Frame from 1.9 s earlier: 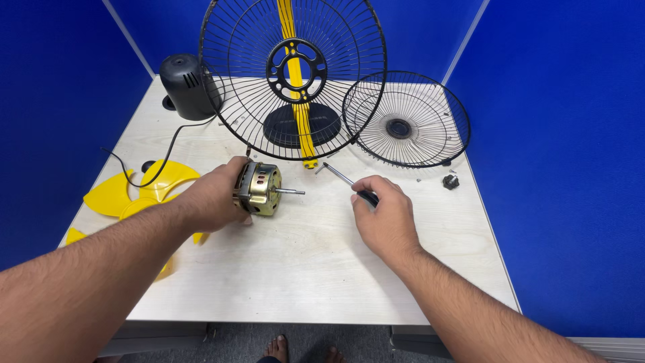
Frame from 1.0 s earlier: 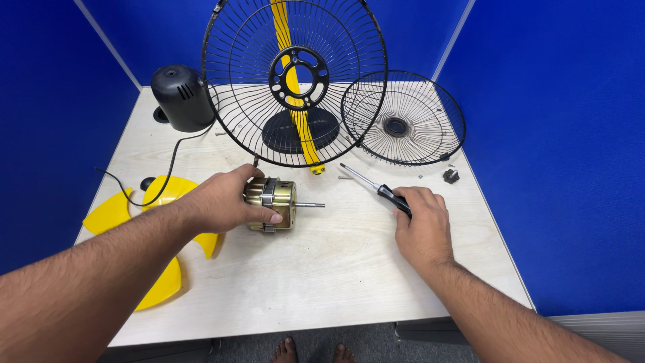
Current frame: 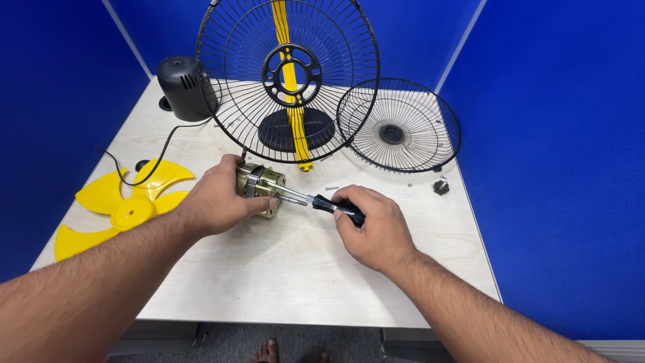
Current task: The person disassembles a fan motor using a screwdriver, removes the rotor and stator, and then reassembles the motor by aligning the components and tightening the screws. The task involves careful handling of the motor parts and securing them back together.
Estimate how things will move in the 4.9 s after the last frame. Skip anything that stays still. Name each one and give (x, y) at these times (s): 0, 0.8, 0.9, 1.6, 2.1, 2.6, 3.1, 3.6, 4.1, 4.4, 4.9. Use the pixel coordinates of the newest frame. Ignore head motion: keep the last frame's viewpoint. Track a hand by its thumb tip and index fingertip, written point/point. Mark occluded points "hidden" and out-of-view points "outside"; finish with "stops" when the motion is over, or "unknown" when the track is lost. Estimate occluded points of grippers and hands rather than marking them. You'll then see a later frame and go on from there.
black-handled screwdriver: (317, 203) (313, 197) (314, 200) (313, 204) (307, 197) (305, 191) (305, 197) (310, 193) (312, 189) stops
left hand: (273, 205)/(236, 168) (269, 200)/(247, 171) (269, 198)/(249, 171) (270, 199)/(250, 172) (270, 203)/(241, 157) (266, 201)/(244, 165) (270, 202)/(244, 160) (268, 201)/(244, 155) (269, 203)/(251, 167) (269, 202)/(249, 162) (271, 202)/(249, 157)
right hand: (339, 214)/(336, 202) (333, 211)/(330, 199) (336, 214)/(331, 204) (333, 208)/(322, 206) (327, 199)/(311, 217) (314, 204)/(313, 191) (322, 198)/(316, 208) (319, 208)/(314, 197) (336, 189)/(335, 181) (357, 176)/(348, 197) (351, 185)/(360, 177)

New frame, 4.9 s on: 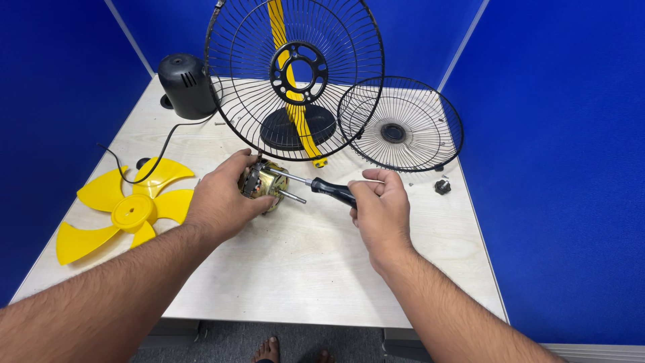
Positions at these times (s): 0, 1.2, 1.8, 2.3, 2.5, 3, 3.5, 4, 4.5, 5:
brass-colored fan motor: (264, 183) (266, 189) (264, 189) (266, 191) (267, 190) (268, 191) (268, 193) stops
left hand: (275, 202)/(252, 157) (280, 207)/(251, 174) (278, 207)/(249, 170) (279, 211)/(255, 174) (278, 210)/(254, 173) (280, 212)/(257, 178) (276, 220)/(255, 174) (278, 219)/(253, 175) (280, 220)/(253, 174) (279, 226)/(254, 179)
right hand: (355, 185)/(364, 177) (363, 172)/(363, 181) (361, 173)/(361, 165) (362, 177)/(365, 174) (369, 163)/(369, 174) (357, 173)/(368, 166) (381, 169)/(371, 176) (351, 176)/(353, 181) (361, 169)/(360, 186) (355, 170)/(362, 159)

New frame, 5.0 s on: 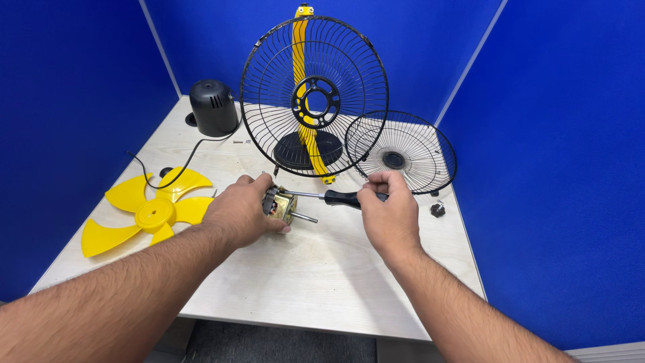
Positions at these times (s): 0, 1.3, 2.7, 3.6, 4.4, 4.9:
right hand: (363, 185)/(369, 176) (375, 184)/(371, 197) (370, 188)/(369, 189) (369, 190)/(372, 191) (368, 189)/(366, 198) (366, 202)/(363, 202)

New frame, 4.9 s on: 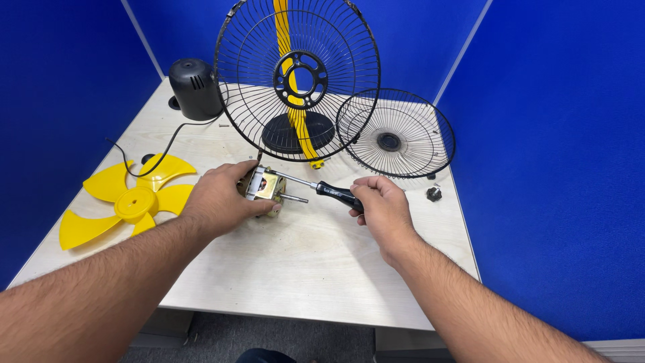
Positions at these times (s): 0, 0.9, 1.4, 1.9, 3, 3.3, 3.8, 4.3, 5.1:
black-handled screwdriver: (321, 188) (331, 192) (342, 191) (345, 194) (350, 205) (357, 200) (366, 197) (365, 199) (327, 206)
long silver screw: hidden (285, 178) (308, 177) (314, 177) (308, 210) stops
left hand: (278, 211)/(251, 164) (274, 202)/(249, 171) (273, 201)/(248, 166) (273, 206)/(249, 172) (273, 203)/(238, 169) (273, 203)/(240, 168) (271, 202)/(241, 168) (272, 203)/(240, 170) (266, 217)/(247, 164)
right hand: (355, 188)/(353, 188) (368, 192)/(361, 191) (375, 197)/(367, 198) (375, 198)/(369, 203) (378, 209)/(372, 214) (386, 206)/(379, 212) (401, 204)/(388, 211) (400, 206)/(387, 214) (352, 205)/(355, 207)

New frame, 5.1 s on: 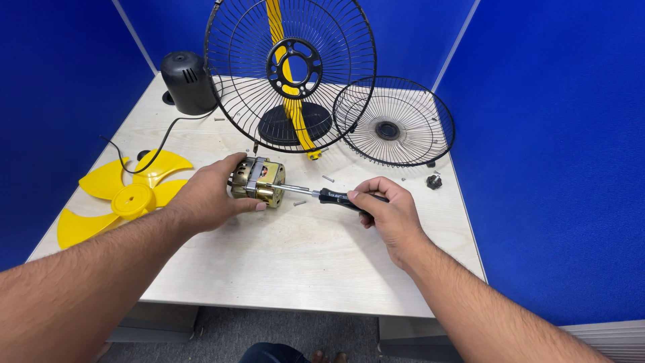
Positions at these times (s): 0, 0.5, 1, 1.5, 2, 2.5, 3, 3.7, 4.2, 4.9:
left hand: (263, 209)/(243, 156) (263, 204)/(243, 157) (261, 203)/(240, 160) (262, 208)/(246, 160) (265, 209)/(248, 161) (257, 208)/(247, 162) (249, 195)/(251, 163) stops
right hand: (350, 194)/(354, 196) (342, 199)/(343, 198) (339, 205)/(340, 200) (341, 194)/(341, 208) (345, 182)/(342, 188) (368, 167)/(358, 179) (361, 179)/(364, 186) (360, 183)/(364, 176) (369, 175)/(371, 163) (370, 166)/(371, 169)

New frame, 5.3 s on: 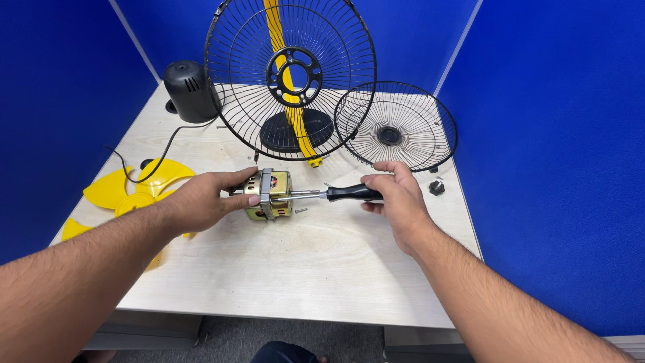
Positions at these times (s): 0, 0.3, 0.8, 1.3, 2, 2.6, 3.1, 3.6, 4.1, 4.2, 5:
right hand: (370, 175)/(371, 166) (377, 179)/(372, 177) (369, 178)/(373, 168) (374, 179)/(367, 171) (376, 172)/(369, 177) (362, 185)/(371, 179) (376, 175)/(374, 193) (372, 185)/(366, 182) (379, 173)/(375, 183) (378, 175)/(375, 189) (377, 174)/(382, 181)

